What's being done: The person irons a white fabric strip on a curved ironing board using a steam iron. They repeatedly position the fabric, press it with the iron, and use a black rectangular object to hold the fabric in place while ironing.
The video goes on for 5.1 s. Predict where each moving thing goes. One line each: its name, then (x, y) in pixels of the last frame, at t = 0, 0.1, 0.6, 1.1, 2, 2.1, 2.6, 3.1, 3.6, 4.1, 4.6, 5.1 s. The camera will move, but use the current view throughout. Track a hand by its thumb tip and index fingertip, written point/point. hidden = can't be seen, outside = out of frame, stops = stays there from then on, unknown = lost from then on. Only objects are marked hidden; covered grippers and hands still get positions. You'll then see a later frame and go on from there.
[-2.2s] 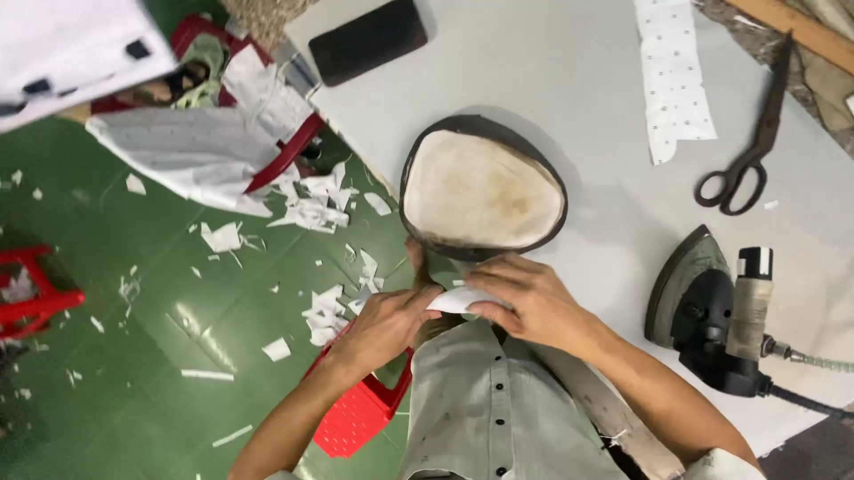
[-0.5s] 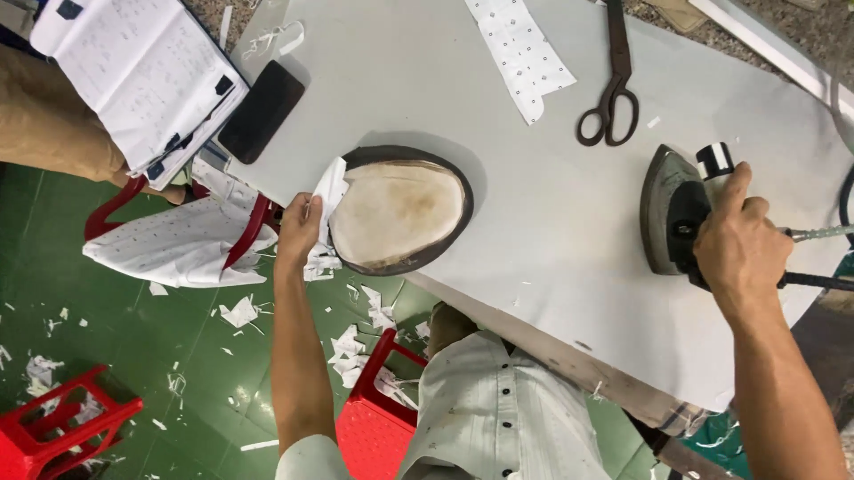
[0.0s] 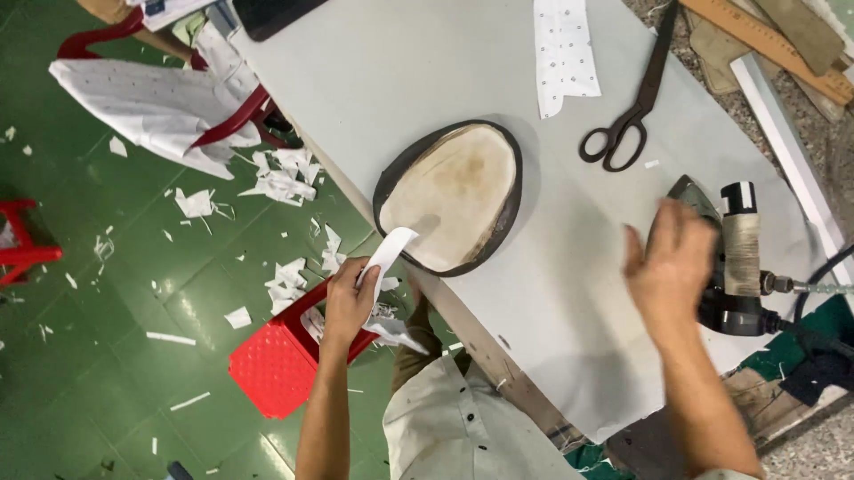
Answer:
white fabric collar strip: (384, 253) (391, 273) (403, 335) (394, 373) (336, 397) (333, 395) (272, 299) (278, 85) (288, 92) (339, 60) (362, 47) (321, 89)
oval pressing pad: (448, 197) (448, 197) (460, 230) (494, 260) (387, 252) (387, 252) (444, 207) (418, 114) (381, 73) (381, 73) (368, 112) (364, 103)
left hand: (373, 270)/(373, 263) (382, 286)/(381, 285) (388, 349)/(387, 340) (382, 388)/(377, 374) (318, 409)/(329, 401) (314, 403)/(325, 398) (253, 313)/(253, 306) (252, 90)/(252, 69) (270, 86)/(267, 81) (294, 58)/(302, 65) (339, 40)/(331, 50) (296, 75)/(308, 55)
right hand: (628, 223)/(665, 200) (546, 210)/(571, 186) (481, 234)/(495, 241) (549, 266)/(595, 254) (355, 386)/(346, 384) (348, 385)/(342, 385) (479, 209)/(500, 228) (454, 132)/(463, 138) (292, 106)/(305, 93) (388, 96)/(425, 72) (392, 150)/(436, 170) (362, 132)/(356, 120)

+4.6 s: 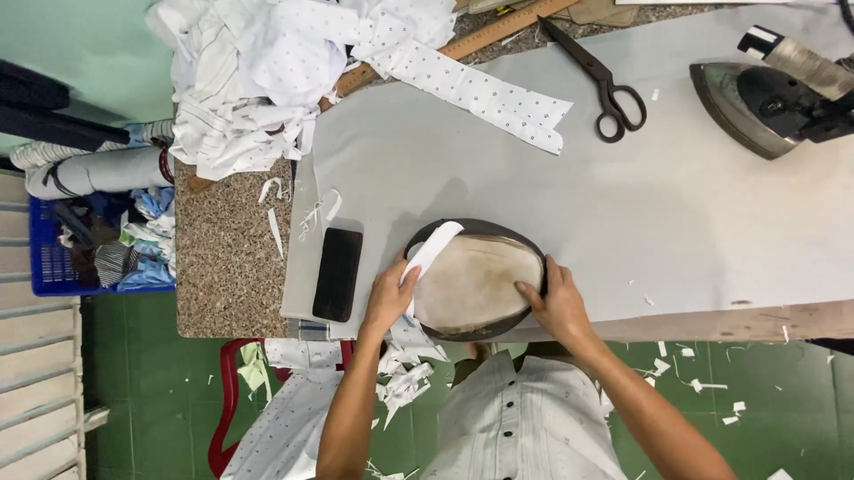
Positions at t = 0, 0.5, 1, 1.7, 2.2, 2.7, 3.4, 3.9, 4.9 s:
white fabric collar strip: (430, 251) (464, 302) (479, 349) (480, 328) (481, 330) (491, 319) (558, 322) (569, 310) (557, 304)
left hand: (417, 263)/(413, 273) (446, 312)/(442, 293) (472, 351)/(477, 342) (460, 332)/(461, 327) (464, 326)/(469, 323) (482, 320)/(486, 311) (462, 326)/(465, 322) (449, 322)/(458, 317) (463, 323)/(462, 319)
right hand: (518, 281)/(549, 258) (514, 295)/(496, 292) (512, 349)/(488, 348) (505, 328)/(489, 326) (505, 326)/(481, 324) (513, 319)/(496, 315) (492, 323)/(474, 322) (505, 317)/(483, 315) (490, 313)/(475, 318)

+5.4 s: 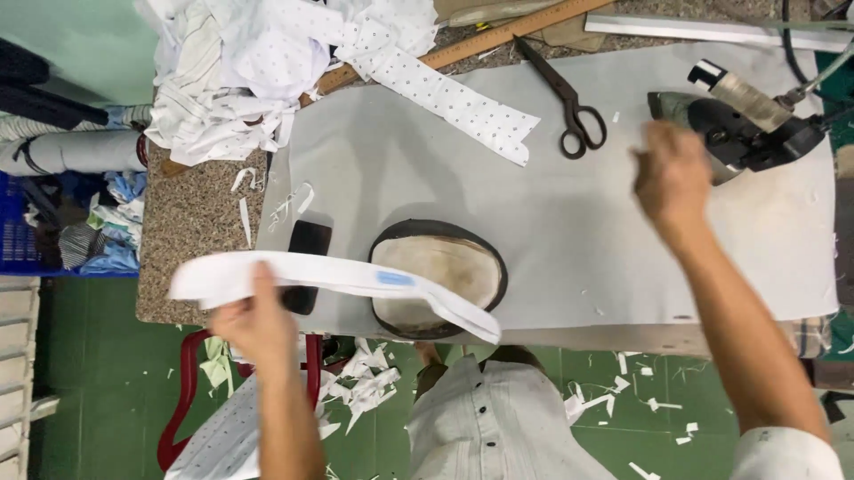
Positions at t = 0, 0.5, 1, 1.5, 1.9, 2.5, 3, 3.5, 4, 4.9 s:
white fabric collar strip: (340, 275) (351, 218) (372, 219) (372, 250) (382, 236) (395, 224) (392, 230) (389, 230) (370, 221) (378, 221)
steam iron: (734, 127) (709, 170) (626, 248) (611, 239) (623, 240) (623, 240) (623, 237) (547, 270) (425, 249) (433, 265)
left hand: (264, 266)/(249, 259) (376, 290)/(389, 269) (396, 295)/(396, 272) (455, 353)/(433, 302) (445, 310)/(417, 256) (448, 305)/(418, 245) (447, 308)/(406, 248) (449, 311)/(398, 243) (444, 314)/(384, 259) outside
right hand: (639, 149)/(649, 124) (724, 158)/(749, 142) (511, 263)/(539, 231) (610, 273)/(646, 226) (547, 302)/(545, 257) (481, 345)/(469, 304) (670, 252)/(666, 240) (529, 253)/(539, 218) (398, 226)/(425, 220) (401, 232)/(434, 234)

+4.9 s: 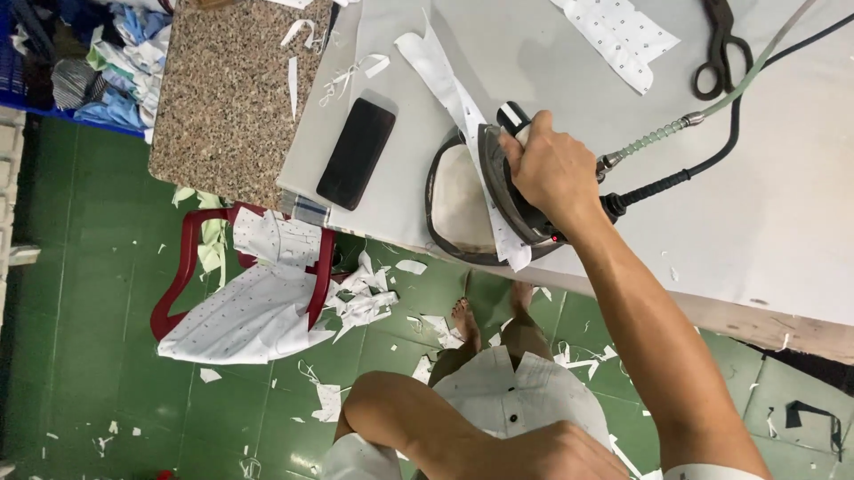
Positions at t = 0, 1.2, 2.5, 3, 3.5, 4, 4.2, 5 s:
steam iron: (527, 184) (513, 176) (519, 198) (528, 185) (527, 179) (530, 191) (534, 203) (528, 183)
black rectangular block: (355, 153) (355, 153) (355, 153) (400, 145) (396, 148) (396, 150) (385, 157) (399, 152)
thin white fabric scraps: (354, 77) (354, 77) (354, 77) (354, 77) (235, 39) (231, 50) stops
left hand: outside (501, 260)/(434, 201) (408, 200)/(384, 176) (416, 170)/(391, 150) (323, 57)/(299, 28) (414, 161)/(410, 145) (468, 133)/(454, 117) (419, 179)/(384, 143)
right hand: (504, 135)/(538, 148) (486, 146)/(515, 151) (492, 161)/(526, 167) (506, 151)/(536, 141) (497, 153)/(530, 158) (505, 153)/(533, 165) (507, 168)/(540, 175) (504, 142)/(534, 158)

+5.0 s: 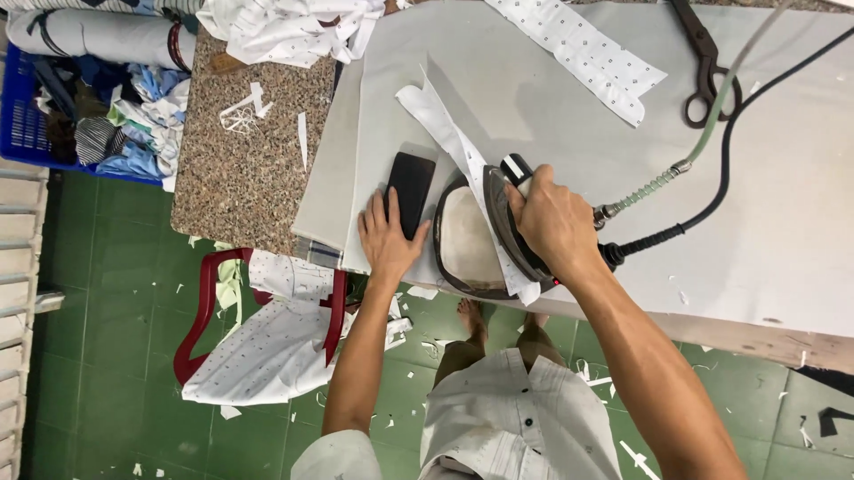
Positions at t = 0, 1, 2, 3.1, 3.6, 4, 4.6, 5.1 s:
white fabric collar strip: (472, 171) (472, 171) (472, 171) (472, 171) (472, 171) (473, 170) (461, 165) (474, 219)
steam iron: (534, 227) (539, 248) (589, 268) (715, 217) stops
black rectangular block: (407, 195) (406, 193) (474, 257) (506, 224) (443, 234) (481, 231) (468, 224) (413, 207)
left hand: (428, 220)/(393, 188) (423, 218)/(402, 191) (499, 262)/(463, 232) (544, 241)/(513, 213) (472, 242)/(438, 215) (516, 252)/(488, 212) (498, 230)/(472, 197) (438, 213)/(410, 185)
right hand: (508, 189)/(538, 201) (509, 225)/(541, 226) (567, 304)/(579, 280) (691, 257)/(696, 226) (570, 243)/(576, 220) (489, 307)/(487, 324) (487, 307)/(485, 322) (512, 340)/(511, 333)

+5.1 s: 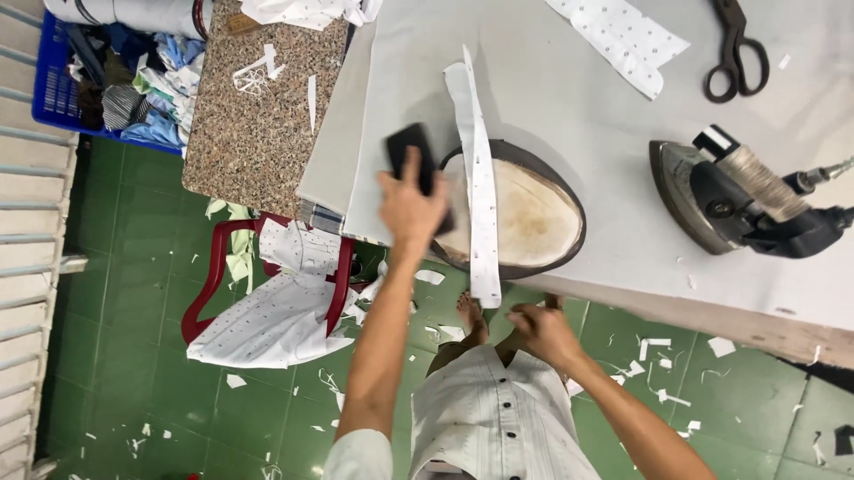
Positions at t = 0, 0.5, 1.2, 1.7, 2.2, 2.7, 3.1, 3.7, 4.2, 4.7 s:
white fabric collar strip: (480, 184) (480, 184) (480, 185) (487, 186) (490, 196) (486, 197) (479, 203) (484, 206) (481, 212) (470, 213)
steam iron: (737, 197) (737, 197) (737, 197) (737, 197) (737, 197) (737, 197) (723, 199) (709, 203) (523, 195) (517, 192)
black rectangular block: (418, 173) (379, 186) stops
left hand: (442, 180)/(416, 150) (454, 221)/(435, 199) (530, 281)/(518, 251) (516, 271)/(510, 201) (509, 273)/(492, 191) (515, 267)/(487, 189) (510, 265)/(479, 192) (509, 272)/(471, 183) (514, 270)/(466, 186) (508, 265)/(456, 186)
right hand: (511, 316)/(511, 310) (564, 215)/(586, 199) (489, 157)/(497, 151) (464, 154)/(480, 141) (466, 134)/(480, 145) (572, 170)/(581, 140) (744, 252)/(790, 195) (695, 188)/(701, 170) (480, 168)/(514, 161) (480, 153)/(510, 154)

